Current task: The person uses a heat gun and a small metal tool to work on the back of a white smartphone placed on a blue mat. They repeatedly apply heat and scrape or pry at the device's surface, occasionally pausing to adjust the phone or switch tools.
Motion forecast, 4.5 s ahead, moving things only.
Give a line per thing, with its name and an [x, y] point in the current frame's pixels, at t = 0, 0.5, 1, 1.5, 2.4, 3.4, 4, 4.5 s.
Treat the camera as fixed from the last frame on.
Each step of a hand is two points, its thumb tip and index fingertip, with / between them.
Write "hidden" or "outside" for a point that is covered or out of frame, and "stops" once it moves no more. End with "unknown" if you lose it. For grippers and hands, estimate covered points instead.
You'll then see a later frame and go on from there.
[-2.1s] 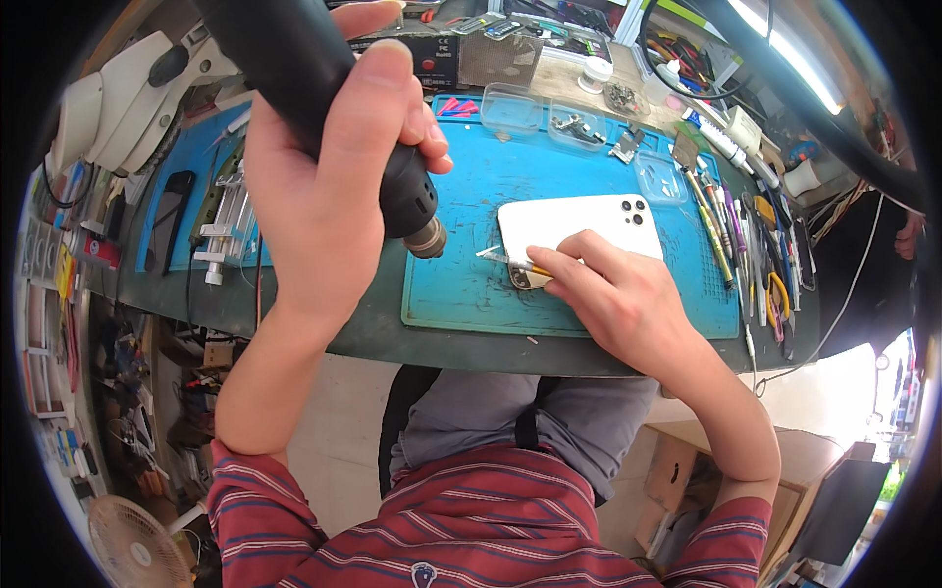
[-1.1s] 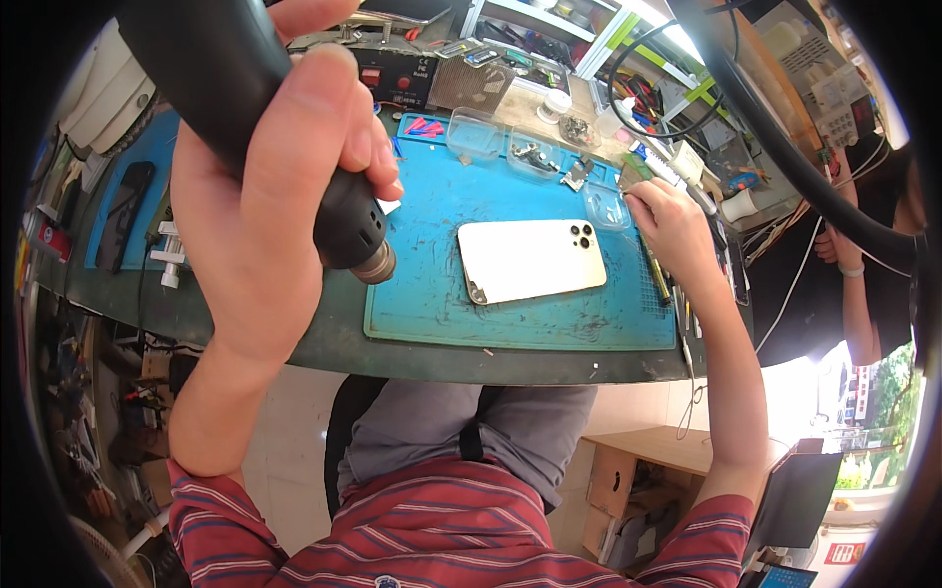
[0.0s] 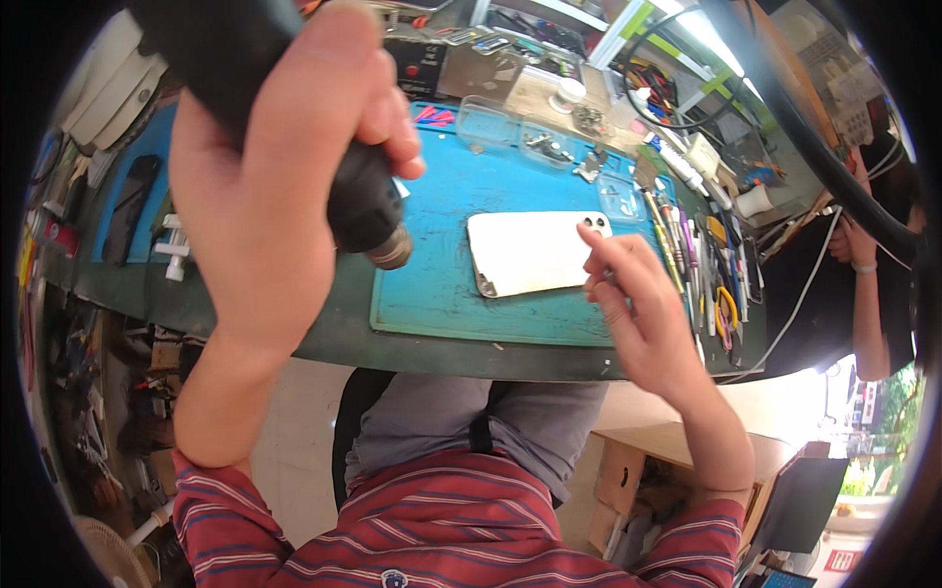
black heat gun handpiece: [287, 110] [271, 114] [288, 111] [330, 91] [370, 111] [364, 106] [362, 105] [345, 93]
yellow-handled craft knife: [609, 276] [669, 289] stops
metal tweezers: hidden hidden [706, 276] [706, 302] [546, 347] [544, 348] [666, 293] [704, 219]
left hand: [303, 7]/outside [312, 31]/outside [331, 35]/outside [371, 15]/outside [362, 30]/outside [362, 39]/[426, 5] [360, 30]/outside [363, 26]/outside
right hand: [602, 290]/[577, 236] [680, 272]/[687, 265] [723, 308]/[730, 297] [722, 298]/[724, 284] [512, 330]/[512, 299] [515, 328]/[509, 299] [627, 254]/[631, 227] [668, 194]/[657, 186]

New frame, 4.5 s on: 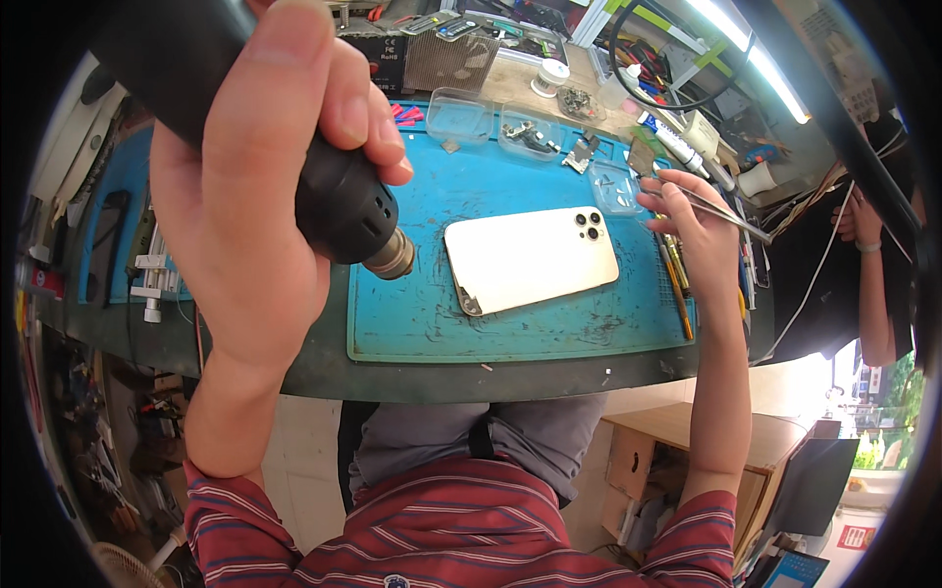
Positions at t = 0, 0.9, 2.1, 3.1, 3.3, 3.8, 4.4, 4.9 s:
black heat gun handpiece: [258, 125] [227, 136] [134, 178] [159, 161] [178, 153] [230, 133] [517, 136] [577, 166]
white smartphone: [531, 259] [531, 259] [531, 259] [510, 271] [511, 267] [529, 243] [567, 258] [567, 258]
yellow-handled craft knife: [676, 287] [676, 287] [667, 286] [524, 329] [531, 332] [514, 297] [618, 337] [609, 342]
metal tweezers: [709, 209] [713, 180] hidden hidden hidden hidden hidden hidden
left hand: [250, 44]/outside [217, 26]/outside [131, 63]/outside [130, 39]/outside [137, 34]/outside outside outside [633, 57]/[624, 85]
right hand: [669, 182]/[656, 173] [705, 157]/[668, 151] [662, 294]/[660, 271] [499, 362]/[479, 263] [512, 351]/[494, 269] [505, 321]/[484, 268] [632, 351]/[619, 314] [618, 361]/[608, 335]

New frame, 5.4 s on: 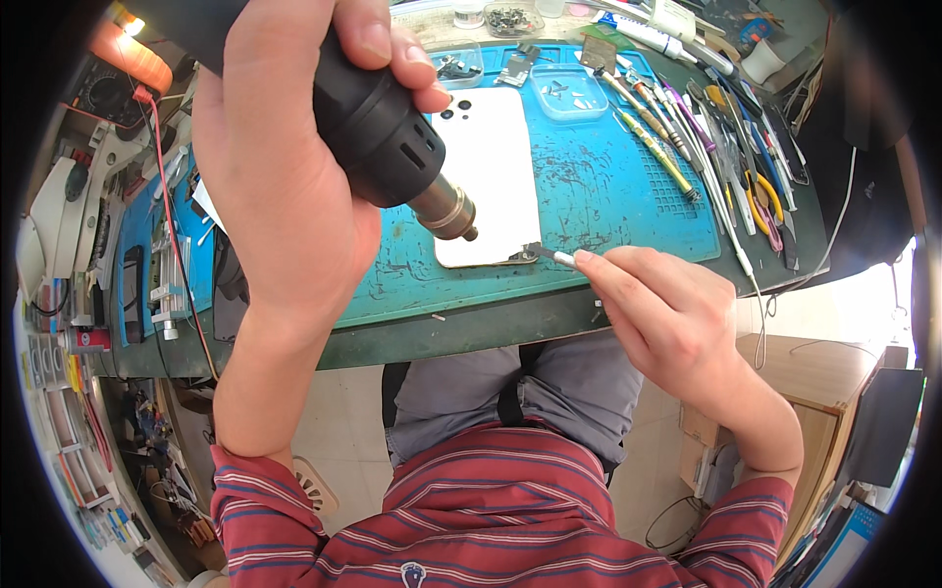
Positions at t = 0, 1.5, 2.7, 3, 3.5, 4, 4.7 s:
black heat gun handpiece: [331, 85] [351, 100] [373, 101] [396, 103] stops
yellow-handled craft knife: [592, 268] [583, 282] stops
left hand: outside outside outside outside [382, 7]/outside [383, 16]/outside [388, 18]/outside
right hand: [614, 296]/[590, 261] [602, 300]/[578, 268] [603, 312]/[573, 269] stops

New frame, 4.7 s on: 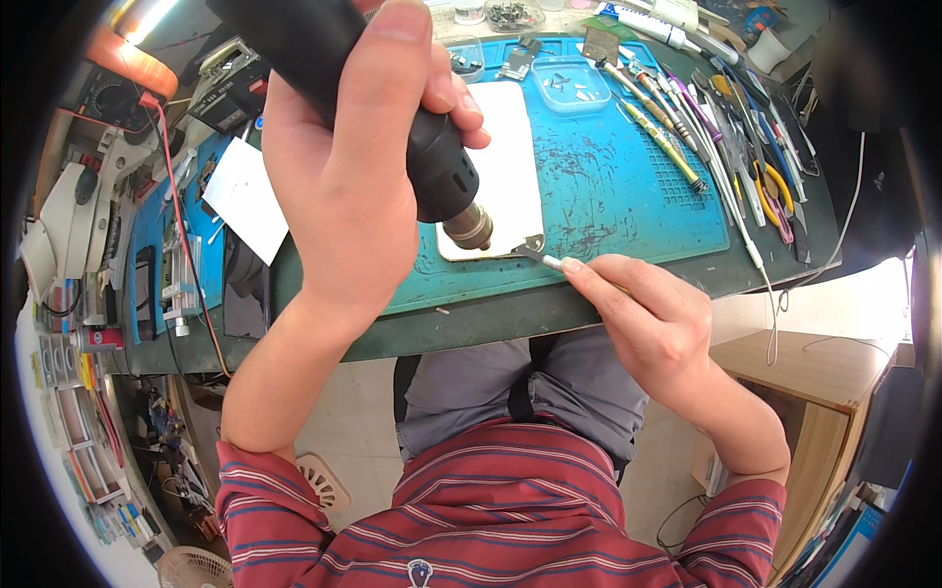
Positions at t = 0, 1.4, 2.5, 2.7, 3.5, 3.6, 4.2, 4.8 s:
black heat gun handpiece: [386, 106] [380, 101] [386, 98] [338, 109] [160, 189] [144, 214] [143, 220] [193, 180]
yellow-handled craft knife: [586, 275] [585, 274] [585, 272] [585, 272] [554, 255] [534, 281] [627, 86] [589, 256]
left hand: [372, 17]/outside outside outside unknown
right hand: [605, 308]/[576, 265] [606, 303]/[575, 262] [607, 306]/[576, 265] [605, 304]/[574, 263] [540, 255]/[518, 218] [509, 262]/[492, 222] [606, 82]/[592, 56] [620, 282]/[578, 249]

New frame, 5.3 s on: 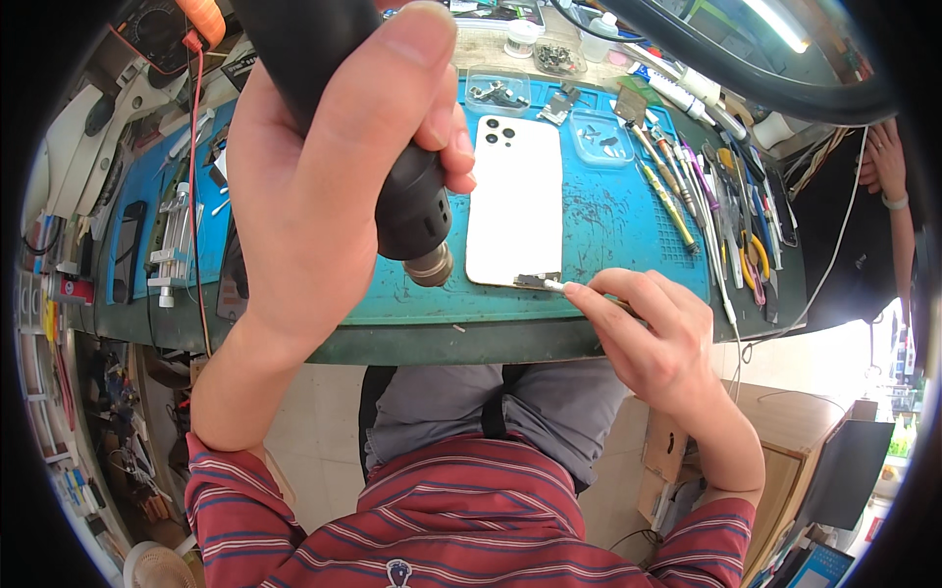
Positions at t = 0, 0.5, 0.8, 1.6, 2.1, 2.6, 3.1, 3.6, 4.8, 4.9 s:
black heat gun handpiece: [365, 125] [391, 119] [424, 122] [449, 90] [404, 106] [398, 122] [396, 120] [395, 121] [400, 100] [400, 99]
yellow-handled craft knife: [592, 294] [584, 309] [585, 307] [576, 290] [554, 292] [550, 301] [552, 303] [546, 299] [580, 304] [580, 303]
left hand: [409, 3]/outside [412, 18]/outside [465, 30]/[497, 7] [519, 78]/[502, 42] [453, 90]/[451, 55] [437, 91]/[435, 57] [443, 94]/[438, 56] [431, 79]/[433, 51] [446, 49]/[446, 16] [446, 50]/[447, 16]
right hand: [609, 323]/[580, 288] [601, 332]/[569, 295] [602, 331]/[574, 297] [597, 315]/[559, 287] [579, 319]/[546, 289] [562, 324]/[542, 286] [563, 333]/[546, 291] [559, 325]/[548, 289] [602, 331]/[568, 299] [602, 331]/[568, 299]

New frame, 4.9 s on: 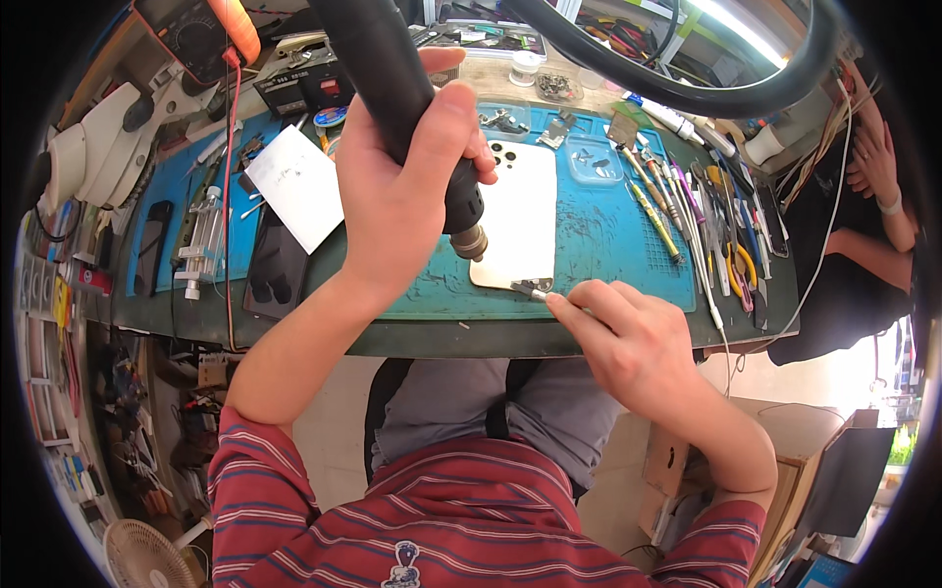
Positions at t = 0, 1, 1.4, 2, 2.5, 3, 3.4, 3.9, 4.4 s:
black heat gun handpiece: [418, 129] [427, 140] [435, 142] [443, 150] [442, 152] [441, 154] [441, 156] [434, 156] [410, 151]
left hand: [455, 92]/[455, 59] [474, 91]/[463, 60] [488, 96]/[471, 70] [490, 110]/[486, 76] [493, 112]/[485, 80] [499, 116]/[487, 82] [486, 116]/[482, 79] [478, 116]/[477, 77] [436, 108]/[445, 66]
right hand: [591, 331]/[560, 302] [598, 320]/[566, 294] [595, 313]/[563, 291] [581, 326]/[560, 299] [581, 322]/[559, 295] stops

